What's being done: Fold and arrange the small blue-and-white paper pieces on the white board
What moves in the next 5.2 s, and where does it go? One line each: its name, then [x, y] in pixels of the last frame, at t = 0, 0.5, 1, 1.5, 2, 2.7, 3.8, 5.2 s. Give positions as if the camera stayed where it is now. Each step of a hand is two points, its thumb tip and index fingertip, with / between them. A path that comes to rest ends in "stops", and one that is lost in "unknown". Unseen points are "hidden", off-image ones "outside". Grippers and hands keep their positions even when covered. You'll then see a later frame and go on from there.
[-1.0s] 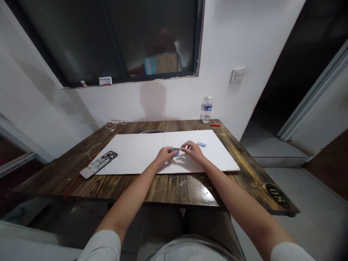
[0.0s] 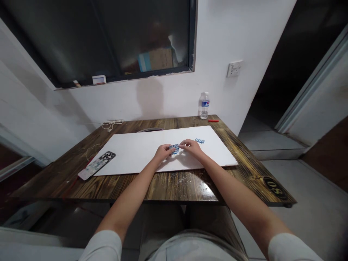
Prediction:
right hand: [179, 145]/[180, 147] [178, 147]/[180, 149] [186, 145]/[188, 146] [177, 146]/[180, 148] [187, 144]/[186, 142] [190, 144]/[187, 145] [192, 134]/[193, 134] [177, 148]/[179, 149]

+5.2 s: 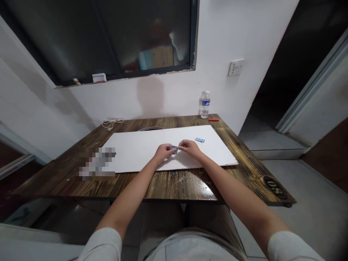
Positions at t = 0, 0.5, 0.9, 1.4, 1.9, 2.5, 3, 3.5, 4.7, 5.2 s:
right hand: [177, 147]/[179, 148] [188, 144]/[188, 145] [184, 148]/[183, 148] [180, 149]/[180, 147] [176, 147]/[180, 148] [177, 150]/[181, 149] [175, 148]/[178, 149] [176, 147]/[178, 148] [177, 145]/[179, 147] [183, 146]/[182, 148]

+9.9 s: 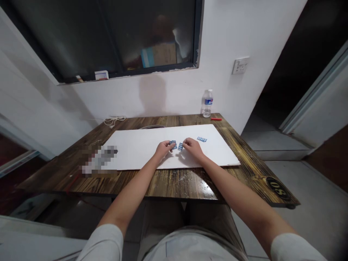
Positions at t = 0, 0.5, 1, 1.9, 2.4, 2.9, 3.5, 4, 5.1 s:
right hand: [184, 145]/[183, 147] [177, 145]/[179, 148] [180, 147]/[180, 150] [177, 145]/[180, 148] [179, 149]/[182, 152] [177, 148]/[180, 149] [180, 148]/[181, 151] [177, 148]/[179, 149] [177, 155]/[174, 154]

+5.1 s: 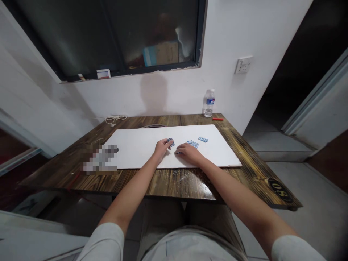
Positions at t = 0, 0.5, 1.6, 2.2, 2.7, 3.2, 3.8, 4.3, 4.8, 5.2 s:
left hand: [175, 140]/[173, 143] [176, 143]/[173, 146] [179, 146]/[173, 149] [177, 155]/[177, 155] [174, 157]/[178, 161] [173, 152]/[178, 154] [173, 151]/[177, 153] [171, 149]/[175, 151] [169, 147]/[173, 147] [169, 148]/[174, 148]
right hand: [178, 155]/[174, 153] [180, 149]/[177, 147] [179, 146]/[180, 149] [183, 153]/[180, 154] [189, 157]/[183, 161] [184, 148]/[181, 142] [183, 149]/[183, 150] [184, 144]/[182, 147] [181, 149]/[178, 148] [185, 149]/[184, 151]

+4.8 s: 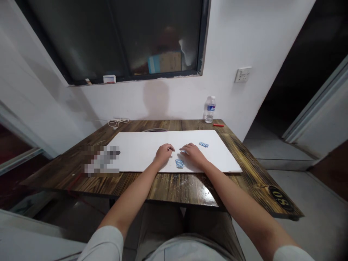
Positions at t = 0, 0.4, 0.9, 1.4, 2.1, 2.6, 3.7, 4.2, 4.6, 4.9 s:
blue-and-white paper piece: hidden hidden hidden [191, 147] [181, 154] hidden hidden hidden hidden hidden
right hand: [182, 153]/[179, 152] [186, 154]/[185, 155] [180, 154]/[181, 155] [194, 150]/[194, 152] [184, 151]/[184, 155] [193, 156]/[191, 151] [180, 154]/[179, 157] [187, 155]/[186, 157] [188, 154]/[186, 154] [182, 158]/[181, 158]

